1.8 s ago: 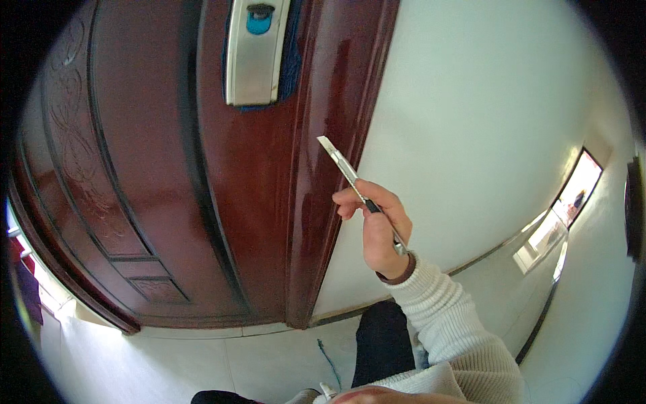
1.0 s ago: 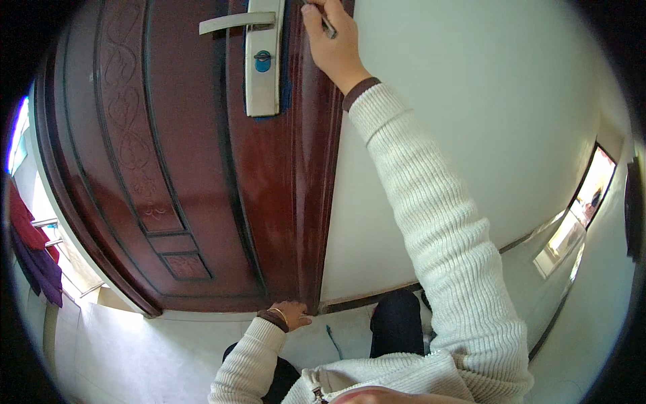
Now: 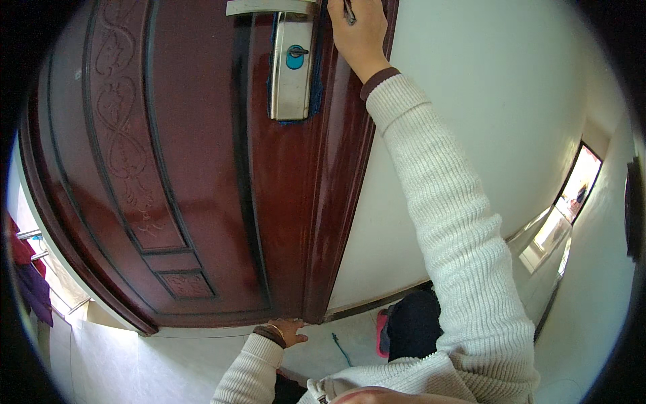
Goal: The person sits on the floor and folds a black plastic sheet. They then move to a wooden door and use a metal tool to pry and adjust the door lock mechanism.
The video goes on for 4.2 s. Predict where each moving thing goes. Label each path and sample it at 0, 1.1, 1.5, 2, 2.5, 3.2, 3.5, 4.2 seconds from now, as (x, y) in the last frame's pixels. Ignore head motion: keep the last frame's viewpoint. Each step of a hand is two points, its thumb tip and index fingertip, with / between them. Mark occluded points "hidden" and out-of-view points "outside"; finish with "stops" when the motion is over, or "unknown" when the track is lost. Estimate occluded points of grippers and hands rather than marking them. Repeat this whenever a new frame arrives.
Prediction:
silver utility knife: (348, 10) (371, 39) (313, 252) (306, 265) (316, 271) (313, 264) (314, 265) (350, 4)
left hand: (307, 338)/(300, 325) (306, 335)/(299, 321) (280, 247)/(293, 231) (282, 248)/(296, 246) (288, 253)/(302, 250) (292, 252)/(300, 248) (285, 249)/(297, 248) (307, 302)/(312, 299)
right hand: outside (362, 33)/(361, 24) (312, 271)/(315, 260) (329, 292)/(309, 269) (331, 290)/(326, 280) (332, 274)/(321, 263) (336, 290)/(324, 264) outside

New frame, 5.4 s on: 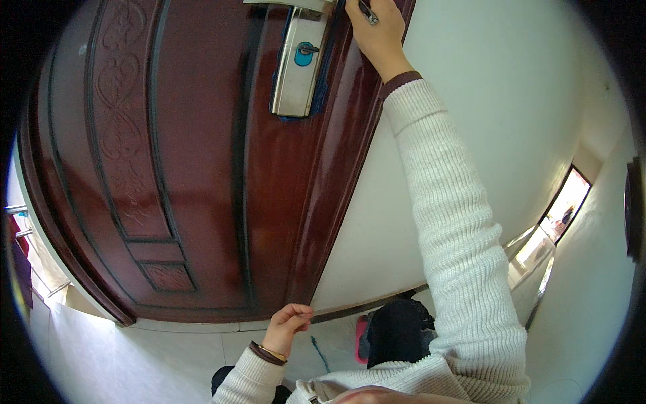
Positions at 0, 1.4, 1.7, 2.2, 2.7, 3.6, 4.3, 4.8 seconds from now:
silver utility knife: (366, 10) (351, 57) (345, 68) (338, 94) (329, 123) (323, 152) (324, 158) (339, 185)
left hand: (305, 315)/(308, 311) (309, 323)/(314, 316) (311, 324)/(315, 317) (313, 325)/(318, 319) (316, 327)/(320, 320) (321, 329)/(325, 321) (319, 327)/(324, 319) (285, 178)/(279, 145)
right hand: outside (335, 50)/(340, 46) (332, 63)/(338, 57) (326, 87)/(330, 82) (317, 116)/(321, 112) (312, 141)/(315, 141) (312, 153)/(315, 150) (347, 198)/(336, 178)

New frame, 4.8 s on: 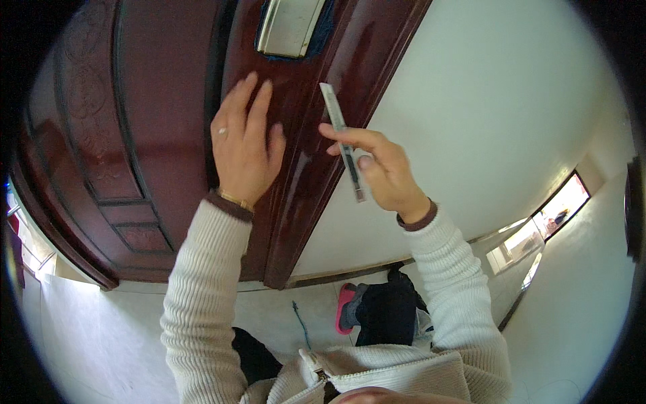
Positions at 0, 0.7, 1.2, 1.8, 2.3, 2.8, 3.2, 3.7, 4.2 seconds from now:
silver utility knife: (342, 141) (293, 68) (289, 61) (299, 65) (309, 67) (322, 68) (395, 150) (342, 252) (349, 250)
left hand: (277, 127)/(273, 87) (321, 122)/(294, 76) (315, 116)/(292, 78) (302, 112)/(286, 81) (297, 111)/(287, 78) (296, 110)/(284, 80) (281, 86)/(264, 69) (275, 67)/(264, 67) (288, 83)/(282, 78)
right hand: (350, 158)/(339, 132) (324, 86)/(309, 67) (313, 83)/(304, 68) (319, 83)/(314, 74) (337, 85)/(323, 70) (342, 88)/(337, 80) (397, 160)/(393, 148) (345, 254)/(344, 247) (350, 254)/(349, 248)

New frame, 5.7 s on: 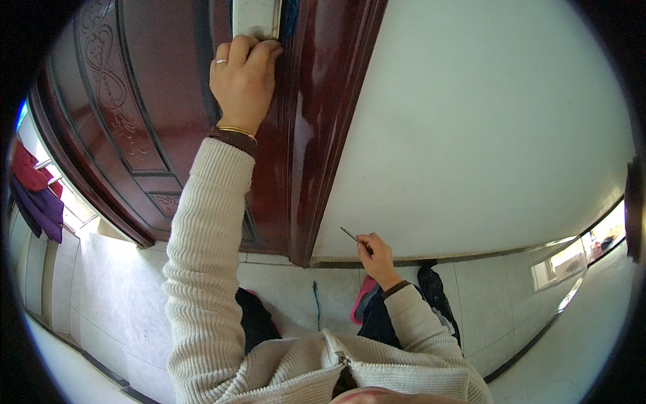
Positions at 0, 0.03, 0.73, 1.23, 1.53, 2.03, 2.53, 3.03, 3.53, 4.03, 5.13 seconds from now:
silver utility knife: (358, 240) (358, 241) (358, 243) (359, 243) (360, 243) (363, 243) (297, 75) (276, 47) (278, 49) (282, 56) (265, 48)
left hand: (273, 50)/(273, 42) (272, 50)/(271, 42) (260, 60)/(251, 54) (277, 44)/(266, 47) (223, 61)/(215, 63) (248, 46)/(240, 48) (249, 138)/(246, 139) (254, 139)/(251, 140) (257, 135)/(253, 137) (254, 139)/(251, 139) (259, 141)/(255, 142)
right hand: (360, 245)/(359, 238) (360, 245)/(359, 238) (360, 246)/(360, 240) (360, 247)/(359, 241) (361, 246)/(361, 240) (364, 246)/(363, 238) (332, 93)/(309, 77) (313, 65)/(289, 51) (312, 66)/(289, 52) (313, 73)/(291, 59) (296, 65)/(270, 49)

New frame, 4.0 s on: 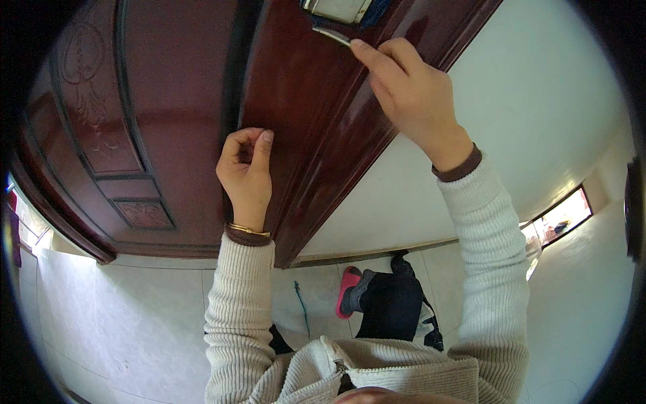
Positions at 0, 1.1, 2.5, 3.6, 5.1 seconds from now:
silver utility knife: (343, 40) (339, 26) (345, 26) outside outside
left hand: (268, 134)/(262, 133) (273, 136)/(267, 137) (277, 143)/(271, 142) (296, 165)/(289, 160) (298, 175)/(295, 169)
right hand: (374, 70)/(358, 48) (367, 57)/(350, 30) (381, 54)/(366, 30) outside outside

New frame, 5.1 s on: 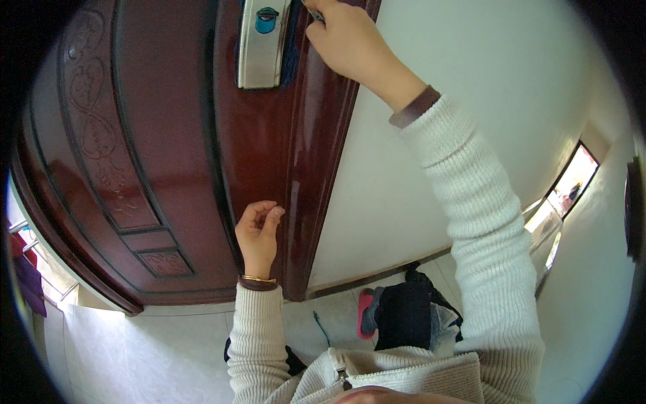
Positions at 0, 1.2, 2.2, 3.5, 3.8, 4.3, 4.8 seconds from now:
silver utility knife: (314, 12) (367, 185) (370, 255) (368, 257) (373, 258) (373, 261) (369, 262)
blue protective film strip: (291, 61) (291, 61) (214, 74) (280, 135) (262, 133) hidden hidden
left hand: (277, 209)/(274, 204) (285, 87)/(284, 73) (187, 64)/(199, 71) (249, 90)/(239, 95) (228, 95)/(220, 99) (238, 106)/(251, 87) (246, 106)/(253, 87)
right hand: (316, 19)/(314, 3) (375, 203)/(367, 178) (370, 264)/(367, 249) (371, 267)/(366, 253) (375, 266)/(371, 253) (375, 269)/(370, 256) (371, 270)/(366, 256)

